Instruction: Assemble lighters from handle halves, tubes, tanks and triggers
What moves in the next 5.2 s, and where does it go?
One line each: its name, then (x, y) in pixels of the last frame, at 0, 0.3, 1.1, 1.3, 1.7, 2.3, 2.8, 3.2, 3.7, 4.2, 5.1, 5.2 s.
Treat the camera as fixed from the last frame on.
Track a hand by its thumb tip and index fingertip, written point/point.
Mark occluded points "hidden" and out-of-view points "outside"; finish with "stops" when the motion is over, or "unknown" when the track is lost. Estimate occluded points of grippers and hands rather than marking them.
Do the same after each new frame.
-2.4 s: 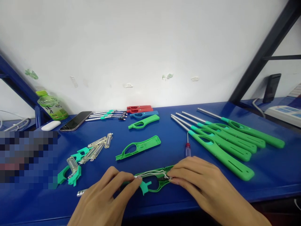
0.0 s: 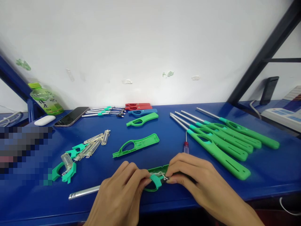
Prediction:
teal trigger: (156, 181) (156, 180) (154, 175) (155, 175) (154, 175) (154, 176) stops
left hand: (141, 175)/(149, 181) (142, 176)/(149, 179) (138, 169)/(151, 172) (137, 171)/(153, 171) (144, 178)/(153, 173) (148, 177)/(153, 171) (145, 179)/(153, 173) (144, 183)/(155, 177) (147, 182)/(156, 173) (146, 182)/(158, 171) stops
right hand: (169, 174)/(166, 182) (167, 177)/(167, 182) (167, 175)/(163, 178) (168, 174)/(163, 178) (169, 176)/(161, 180) (169, 177)/(164, 180) (169, 176)/(164, 182) (168, 177)/(165, 182) (167, 177)/(165, 180) (168, 180)/(164, 184) (170, 182)/(162, 178) (167, 188)/(160, 180)

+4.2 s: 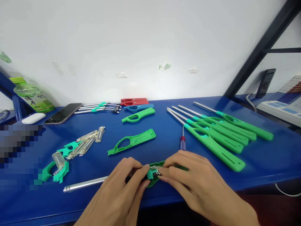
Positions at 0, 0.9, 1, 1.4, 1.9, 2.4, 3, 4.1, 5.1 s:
green handle half with metal tube: (156, 173) (156, 173) (155, 175) (150, 176) (150, 175) (149, 174) (154, 175) (152, 172) (149, 176)
teal trigger: (150, 174) (151, 174) (150, 174) (144, 175) stops
clear gas tank: (87, 146) (87, 146) (87, 146) (87, 146) (87, 146) (87, 146) (83, 148) (159, 195) (161, 174)
small valve lever: hidden hidden hidden hidden hidden hidden hidden (66, 160) (81, 154)
left hand: (141, 179)/(154, 167) (139, 178)/(152, 166) (139, 177)/(152, 168) (121, 177)/(128, 167) (120, 178)/(128, 177) (118, 172)/(131, 165) (79, 146)/(80, 146) (135, 194)/(144, 187) (77, 153)/(83, 156)
right hand: (164, 176)/(160, 179) (166, 178)/(158, 174) (163, 184)/(155, 176) (158, 192)/(148, 177) (158, 189)/(148, 178) (158, 188)/(146, 176) (159, 191)/(145, 162) (165, 190)/(150, 178) (169, 176)/(159, 170)

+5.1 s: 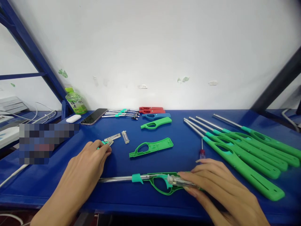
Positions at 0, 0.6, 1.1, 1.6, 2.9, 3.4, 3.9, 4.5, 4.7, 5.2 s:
clear gas tank: (181, 182) (184, 183) (182, 197) (183, 198) (205, 186) (198, 186) (198, 185) (195, 189) (193, 189) (203, 192)
small valve lever: (110, 151) (145, 170) (170, 193) (167, 200) (211, 199) (202, 198) (202, 196) (195, 205) (193, 206) (208, 212)
left hand: (106, 150)/(108, 154) (142, 168)/(144, 175) (168, 187)/(167, 197) (176, 186)/(144, 196) (157, 182)/(170, 178) (159, 182)/(170, 180) (159, 182)/(169, 179) (159, 182)/(167, 178) (159, 183)/(167, 180) (159, 180)/(166, 164)
right hand: (190, 186)/(180, 178) (193, 185)/(183, 179) (200, 191)/(181, 192) (194, 201)/(170, 190) (188, 173)/(199, 185) (187, 174)/(192, 187) (189, 174)/(191, 186) (189, 169)/(187, 183) (183, 166)/(186, 183) (188, 168)/(194, 186)

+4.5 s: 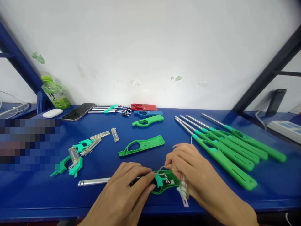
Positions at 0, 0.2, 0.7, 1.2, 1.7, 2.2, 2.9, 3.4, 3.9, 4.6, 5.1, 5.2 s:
clear gas tank: (184, 185) (183, 186) (192, 188) (197, 168) (185, 168) (183, 169) (182, 173) stops
small valve lever: (185, 203) (184, 205) (198, 209) (196, 176) (173, 168) (171, 169) stops
left hand: (149, 181)/(157, 176) (150, 182)/(158, 178) (150, 179)/(157, 162) (156, 167)/(167, 167) (159, 169)/(169, 173) (161, 172)/(169, 175) (160, 174)/(169, 177) (159, 170)/(167, 175) (160, 173)/(168, 179) (160, 173)/(169, 177) (161, 172)/(169, 178) (158, 171)/(169, 171)
right hand: (179, 166)/(177, 180) (174, 164)/(177, 181) (178, 165)/(184, 183) (177, 177)/(189, 169) (181, 168)/(178, 169) (180, 170)/(177, 171) (176, 179)/(173, 175) (178, 174)/(176, 173) (179, 178)/(176, 175) (178, 178)/(175, 176) (177, 177)/(175, 177) (177, 176)/(176, 175)

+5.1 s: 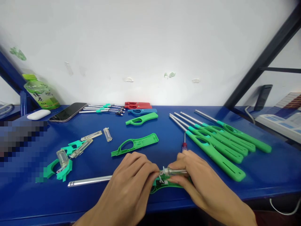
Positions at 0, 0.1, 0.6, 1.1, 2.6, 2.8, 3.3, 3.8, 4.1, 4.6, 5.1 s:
left hand: (154, 170)/(161, 176) (151, 170)/(161, 169) (125, 178)/(133, 170) (120, 182)/(136, 173) (128, 187)/(148, 174) (129, 186)/(149, 172) (127, 178)/(147, 168) (127, 177)/(146, 173) (138, 183)/(148, 175) (138, 184)/(151, 179) (144, 188)/(154, 170)
right hand: (169, 175)/(168, 175) (170, 173)/(169, 173) (172, 172)/(170, 171) (170, 173)/(168, 172) (171, 171)/(170, 172) (171, 171)/(171, 170) (171, 172)/(170, 170) (172, 171)/(168, 172) (172, 174)/(166, 174) (173, 176)/(167, 176) (178, 178)/(167, 170)

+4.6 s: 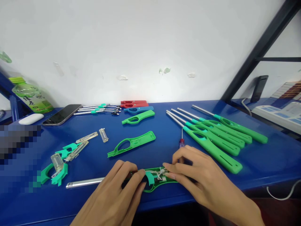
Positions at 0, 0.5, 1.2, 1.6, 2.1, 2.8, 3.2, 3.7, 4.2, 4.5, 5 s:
green handle half with metal tube: (157, 178) (159, 177) (159, 177) (159, 177) (161, 177) (160, 178) (161, 178) (160, 177) (157, 179) (154, 180) (152, 185)
green handle half cover: (134, 143) (134, 143) (134, 143) (134, 143) (134, 143) (134, 143) (134, 143) (134, 143) (134, 143) (132, 146) (159, 170)
left hand: (136, 183)/(148, 177) (142, 187)/(151, 168) (143, 187)/(152, 170) (134, 185)/(157, 171) (133, 185)/(159, 171) (141, 184)/(154, 169) (138, 188)/(155, 173) (140, 184)/(153, 172) (142, 186)/(153, 166) (107, 164)/(122, 151) (111, 176)/(132, 164)
right hand: (170, 173)/(165, 173) (176, 175)/(164, 167) (188, 169)/(183, 177) (181, 170)/(178, 177) (180, 175)/(175, 174) (182, 175)/(173, 174) (180, 179)/(174, 180) (182, 175)/(173, 174) (156, 149)/(145, 137) (154, 141)/(139, 142) (170, 179)/(158, 161)

